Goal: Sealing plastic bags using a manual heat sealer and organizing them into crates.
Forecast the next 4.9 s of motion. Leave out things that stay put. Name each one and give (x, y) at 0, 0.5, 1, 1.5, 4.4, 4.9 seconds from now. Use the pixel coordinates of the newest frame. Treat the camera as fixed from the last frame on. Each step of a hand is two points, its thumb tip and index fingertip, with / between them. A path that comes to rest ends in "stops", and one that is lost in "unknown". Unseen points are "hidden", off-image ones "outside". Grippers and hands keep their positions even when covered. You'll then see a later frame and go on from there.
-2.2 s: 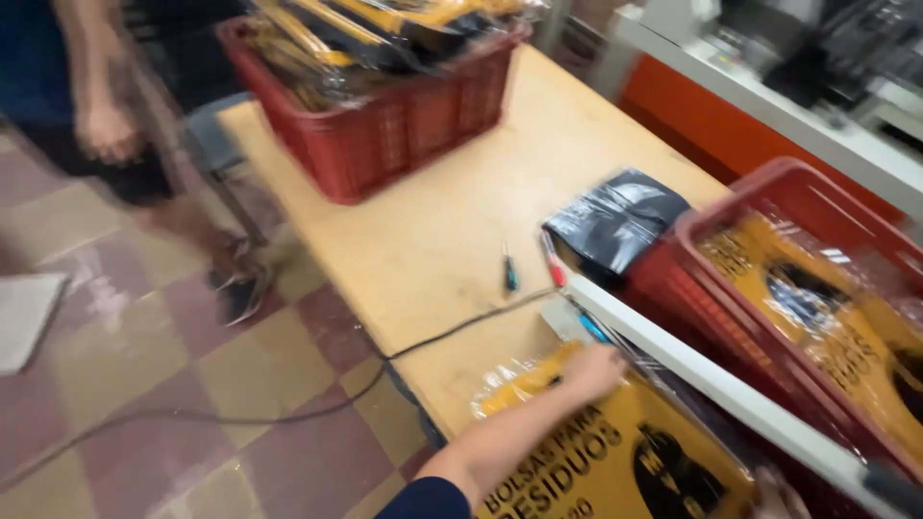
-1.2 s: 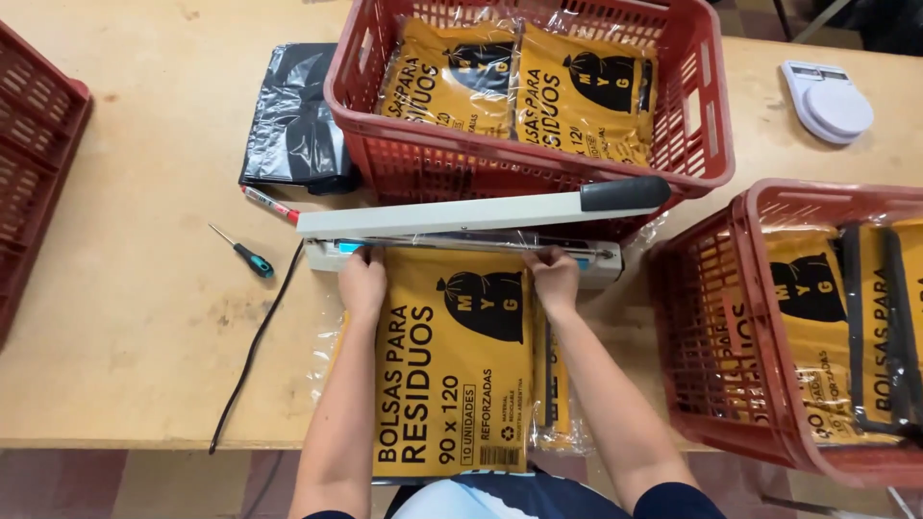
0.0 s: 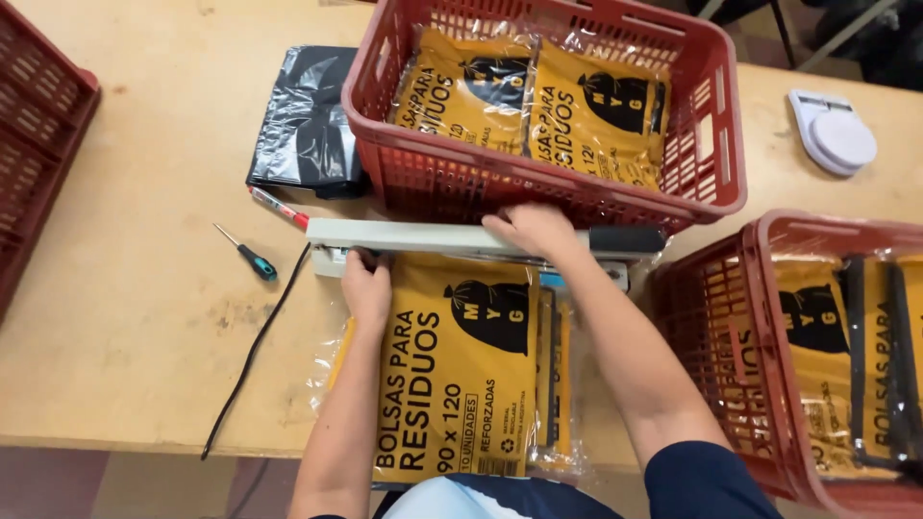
yellow pack of garbage bags: (456, 368) (458, 369) (457, 372) (459, 371) (492, 89) (492, 89)
yellow pack of garbage bags: (810, 360) (810, 360) (810, 360) (810, 360) hidden (536, 390)
left hand: (383, 256)/(374, 262) (408, 313)/(386, 308) (414, 336)/(397, 332) (413, 337)/(396, 330) (698, 466)/(674, 422) (510, 420)/(502, 359)

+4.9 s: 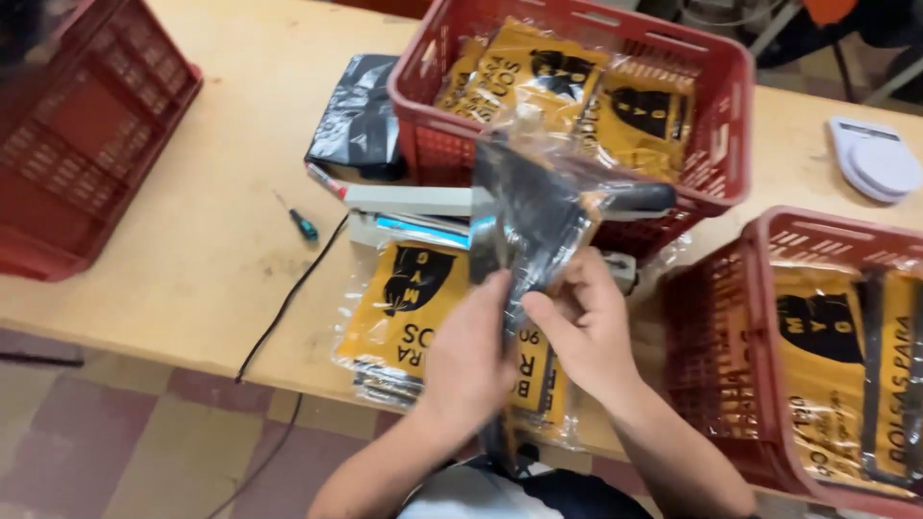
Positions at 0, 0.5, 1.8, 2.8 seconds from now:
white manual heat sealer: (454, 213) (454, 213) (454, 213) (490, 225)
yellow pack of garbage bags: (522, 274) (460, 307) (469, 348) (465, 345)
left hand: (505, 332)/(503, 272) (400, 275)/(399, 265) (417, 225)/(414, 221) (431, 276)/(414, 274)
right hand: (533, 291)/(545, 267) (503, 281)/(518, 267) (526, 228)/(534, 231) (500, 201)/(516, 216)

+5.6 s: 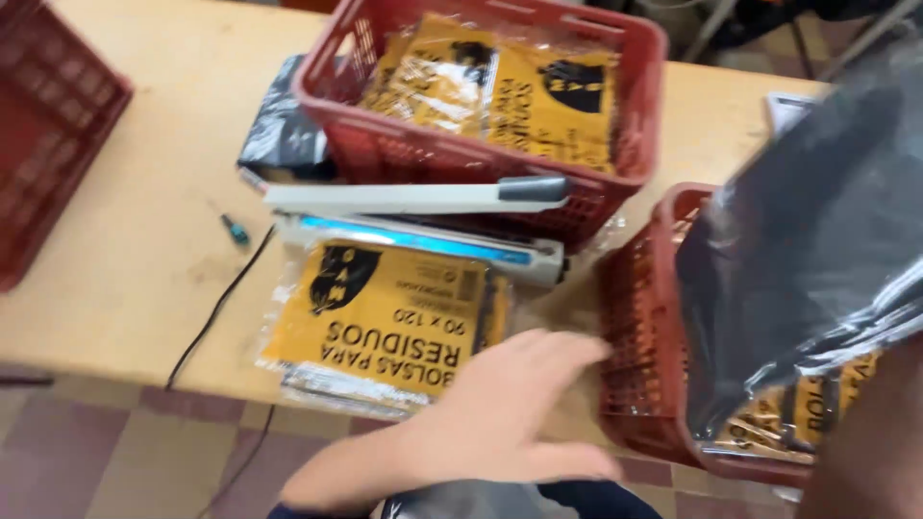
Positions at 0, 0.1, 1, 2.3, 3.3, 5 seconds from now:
yellow pack of garbage bags: hidden hidden (405, 341) (412, 356) (410, 360) (298, 146)
left hand: (602, 465)/(602, 348) (648, 500)/(628, 330) (340, 287)/(339, 282) (347, 229)/(345, 235) (351, 288)/(335, 286) (251, 21)/outside

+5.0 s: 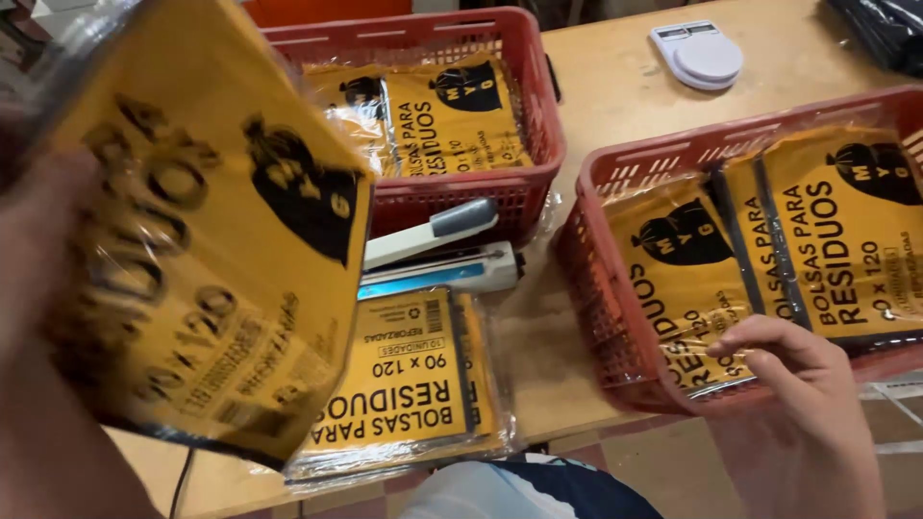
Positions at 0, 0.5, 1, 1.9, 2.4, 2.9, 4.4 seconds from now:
yellow pack of garbage bags: (216, 238) (273, 183) (323, 135) stops
yellow pack of garbage bags: (685, 288) (685, 288) (670, 294) (508, 345) (382, 385) (398, 402) (387, 406)
right hand: (739, 348)/(722, 344) (761, 305)/(743, 294) (665, 237)/(707, 214) unknown

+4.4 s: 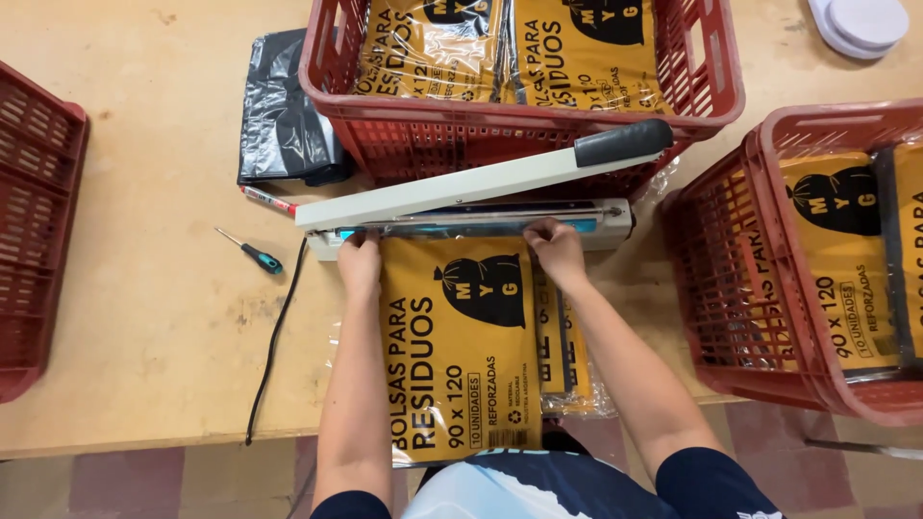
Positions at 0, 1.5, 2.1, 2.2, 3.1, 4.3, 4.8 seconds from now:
white manual heat sealer: (473, 198) (473, 198) (464, 214) (465, 214) (466, 214) (473, 202) (473, 202)
yellow pack of garbage bags: (461, 346) (469, 335) (467, 343) (468, 344) (465, 341) hidden (437, 52)
left hand: (374, 231)/(371, 230) (379, 241)/(370, 228) (399, 258)/(385, 259) (410, 275)/(398, 281) (412, 308)/(391, 301) unknown
right hand: (525, 236)/(522, 233) (476, 182)/(478, 180) (463, 189)/(485, 194) (463, 191)/(486, 196) (463, 189)/(489, 195) outside outside

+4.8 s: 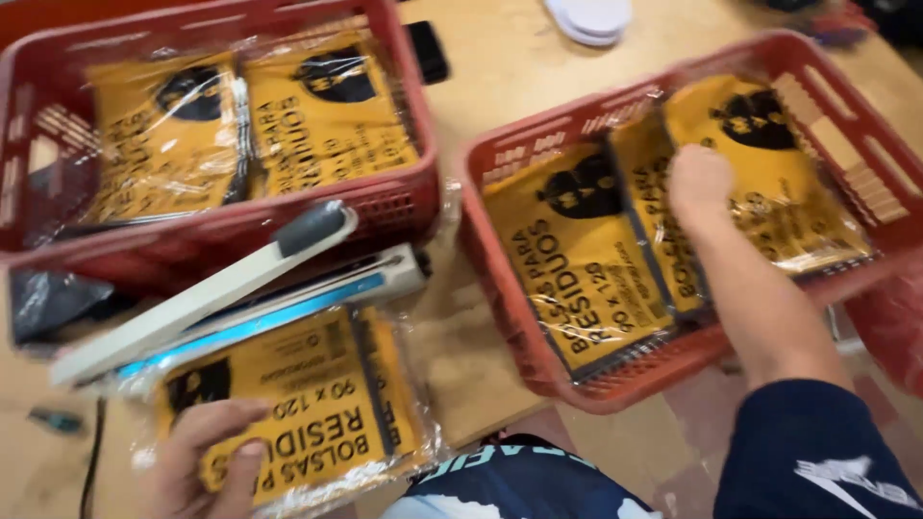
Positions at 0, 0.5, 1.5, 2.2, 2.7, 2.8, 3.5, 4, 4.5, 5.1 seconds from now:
white manual heat sealer: (231, 306) (231, 306) (231, 306) (231, 306) (231, 306) (231, 306) (252, 309) (255, 308) (252, 307) (232, 304)
yellow pack of garbage bags: (764, 173) (595, 216) (275, 434) (273, 442) (278, 428) (280, 425) (294, 422) (254, 424) (246, 425) (259, 430)
left hand: (255, 436)/(259, 408) outside/(413, 422) (219, 405)/(219, 391) (175, 349)/(185, 346) (182, 355)/(184, 344) (182, 355)/(182, 342) (190, 351)/(180, 352) (207, 400)/(203, 398) (207, 406)/(200, 402) (217, 418)/(209, 412)
right hand: (694, 165)/(698, 164) (715, 210)/(695, 249) (303, 341)/(329, 316) (332, 296)/(335, 291) (321, 278)/(325, 275) (322, 276)/(331, 273) (234, 287)/(280, 279) (240, 287)/(284, 279) (234, 288)/(282, 278) (199, 277)/(236, 271)

